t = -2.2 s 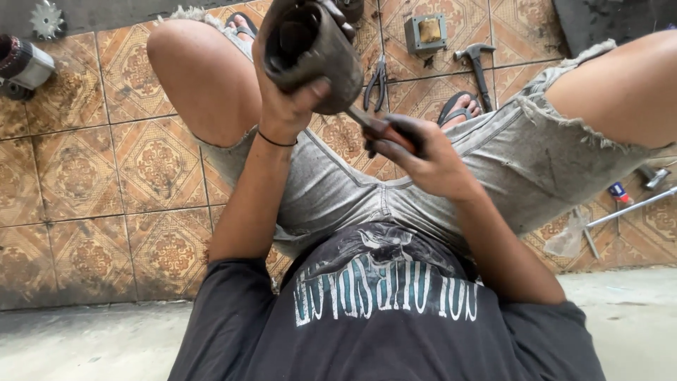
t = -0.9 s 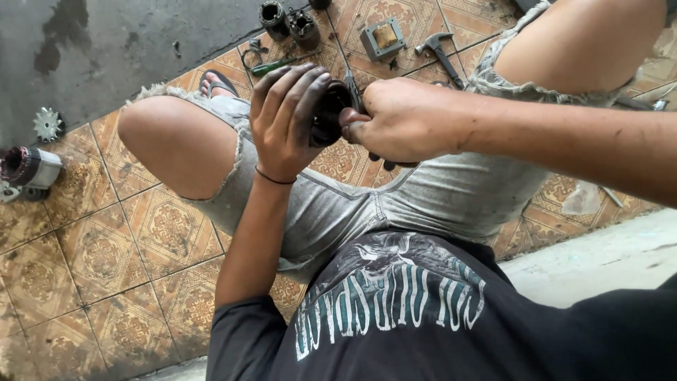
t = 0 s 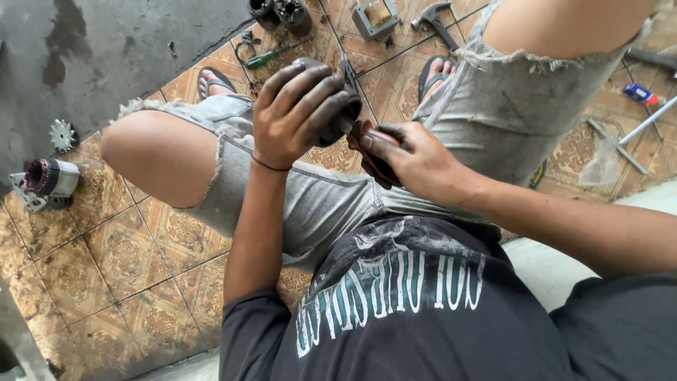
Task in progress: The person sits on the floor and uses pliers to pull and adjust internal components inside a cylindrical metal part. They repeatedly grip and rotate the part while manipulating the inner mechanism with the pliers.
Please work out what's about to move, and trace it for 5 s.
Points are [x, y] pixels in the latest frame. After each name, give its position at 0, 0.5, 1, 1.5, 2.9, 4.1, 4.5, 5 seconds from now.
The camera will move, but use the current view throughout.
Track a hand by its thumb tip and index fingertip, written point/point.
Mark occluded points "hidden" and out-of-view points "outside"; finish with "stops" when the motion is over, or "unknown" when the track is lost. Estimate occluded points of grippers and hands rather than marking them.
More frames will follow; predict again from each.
cylindrical metal motor housing: [330, 106] [340, 100] [344, 87] [328, 80] [303, 76] [304, 65] [305, 85] [287, 91]
red-handled needle-nose pliers: [365, 140] [384, 142] [370, 111] [358, 117] [403, 113] [475, 38] outside [406, 55]
left hand: [334, 106]/[346, 92] [345, 104]/[350, 73] [351, 74]/[360, 58] [337, 74]/[341, 55] [311, 86]/[292, 68] [314, 67]/[287, 33] [331, 109]/[304, 53] [313, 112]/[294, 60]
right hand: [358, 138]/[363, 158] [386, 152]/[396, 170] [359, 98]/[360, 118] [355, 123]/[356, 132] [411, 135]/[415, 124] [482, 48]/[477, 53] outside [418, 65]/[398, 63]

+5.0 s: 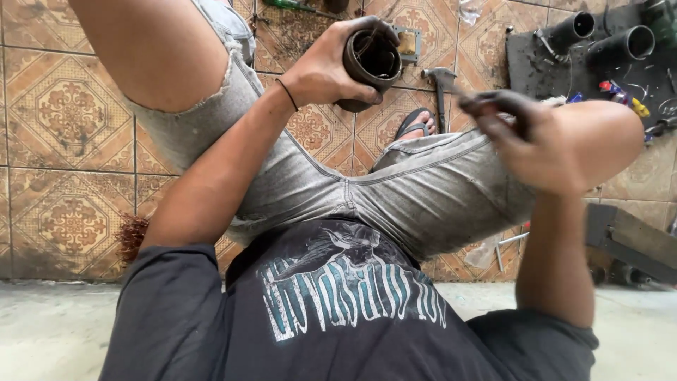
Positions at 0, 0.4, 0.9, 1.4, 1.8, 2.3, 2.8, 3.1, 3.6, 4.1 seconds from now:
cylindrical metal motor housing: [370, 64] [370, 71] [371, 80] [379, 79] [371, 75] [373, 77] [373, 87] [376, 90] [379, 79] [394, 74]
red-handled needle-nose pliers: [478, 105] [420, 89] [412, 94] [406, 92] [412, 102] [397, 106] [398, 102] [401, 112] [402, 102] [404, 106]
left hand: [383, 99]/[397, 41] [379, 105]/[395, 56] [375, 114]/[391, 68] [375, 116]/[377, 76] [363, 113]/[378, 67] [373, 112]/[388, 67] [375, 120]/[392, 81] [375, 123]/[388, 85] [377, 115]/[386, 68] [408, 105]/[412, 46]
right hand: [483, 119]/[465, 105] [420, 107]/[424, 100] [407, 112]/[417, 106] [401, 97]/[408, 108] [412, 123]/[407, 99] [403, 124]/[401, 90] [403, 122]/[403, 87] [393, 112]/[400, 117] [393, 108]/[397, 113] [407, 115]/[408, 120]

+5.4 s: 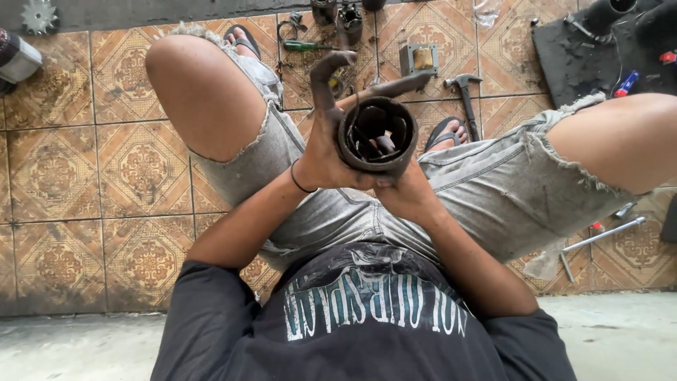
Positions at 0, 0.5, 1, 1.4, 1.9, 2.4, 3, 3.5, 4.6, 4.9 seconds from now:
cylindrical metal motor housing: [377, 135] [378, 135] [377, 139] [380, 141] [386, 141] [383, 144] [387, 131] [373, 113] [322, 82] [324, 82]
left hand: [381, 179]/[339, 58] [392, 179]/[391, 83] [391, 184]/[397, 106] [393, 186]/[384, 63] [403, 176]/[377, 46] [398, 186]/[399, 101] [404, 172]/[395, 67] [403, 126]/[379, 85] [294, 73]/[314, 52] [300, 71]/[313, 62]
right hand: [360, 170]/[351, 158] [347, 169]/[343, 167] [348, 172]/[344, 170] [355, 182]/[348, 160] [355, 185]/[353, 184] [357, 176]/[351, 166] [348, 164]/[345, 163] [346, 135]/[357, 144] [373, 164]/[371, 144] [371, 160]/[370, 154]

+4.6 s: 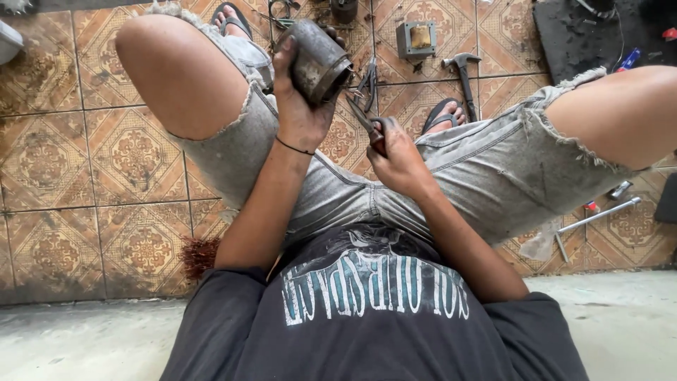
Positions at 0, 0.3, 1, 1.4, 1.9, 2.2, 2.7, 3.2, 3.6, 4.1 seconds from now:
cylindrical metal motor housing: [316, 61] [318, 62] [320, 64] [312, 58] [322, 65] [343, 77] [340, 69] [362, 84] [371, 91] [346, 87]
red-handled needle-nose pliers: [370, 128] [370, 124] [364, 110] [355, 147] [418, 145] [434, 127] [404, 123] [410, 106] [663, 23] [436, 152]
left hand: [287, 51]/[308, 29] [294, 50]/[307, 40] [292, 54]/[308, 43] [281, 45]/[301, 24] [313, 51]/[320, 34] [379, 88]/[348, 47] [372, 81]/[327, 40] [390, 99]/[352, 59] [394, 112]/[369, 62] [380, 109]/[340, 52]
right hand: [370, 147]/[368, 127] [368, 143]/[367, 137] [362, 126]/[368, 112] [343, 155]/[357, 169] [422, 168]/[413, 162] [444, 155]/[437, 108] [403, 150]/[392, 129] [398, 130]/[397, 124] [591, 63]/[625, 29] [440, 171]/[424, 121]

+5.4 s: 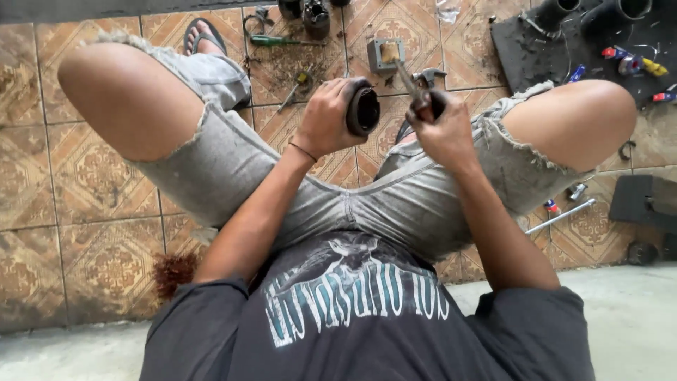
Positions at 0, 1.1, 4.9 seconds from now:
cylindrical metal motor housing: [361, 109] [354, 118] [341, 113]
red-handled needle-nose pliers: [418, 98] [390, 118] hidden
left hand: [362, 133]/[362, 85] [371, 153]/[370, 106] [366, 135]/[351, 108]
right hand: [404, 118]/[417, 121] [391, 134]/[398, 130] unknown

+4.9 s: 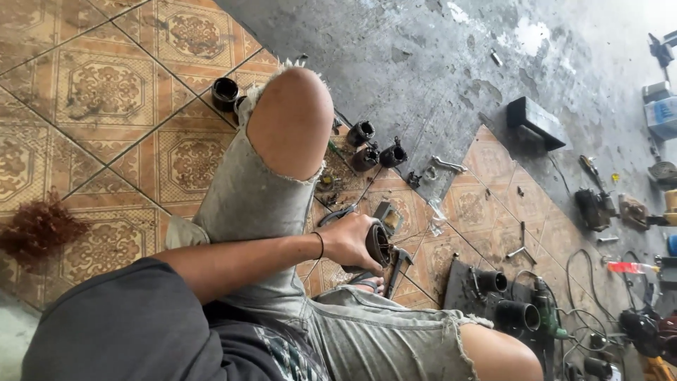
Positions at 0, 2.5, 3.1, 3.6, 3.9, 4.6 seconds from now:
cylindrical metal motor housing: [372, 246] [387, 234] [422, 187] [419, 206] [415, 210] [403, 172]
red-handled needle-nose pliers: hidden [537, 357] [429, 253] [436, 244] [426, 235] [431, 253]
left hand: [382, 278]/[378, 247] [404, 260]/[403, 227] [429, 219]/[439, 169] [424, 235]/[435, 190] [420, 241]/[432, 194] [415, 154]/[412, 152]

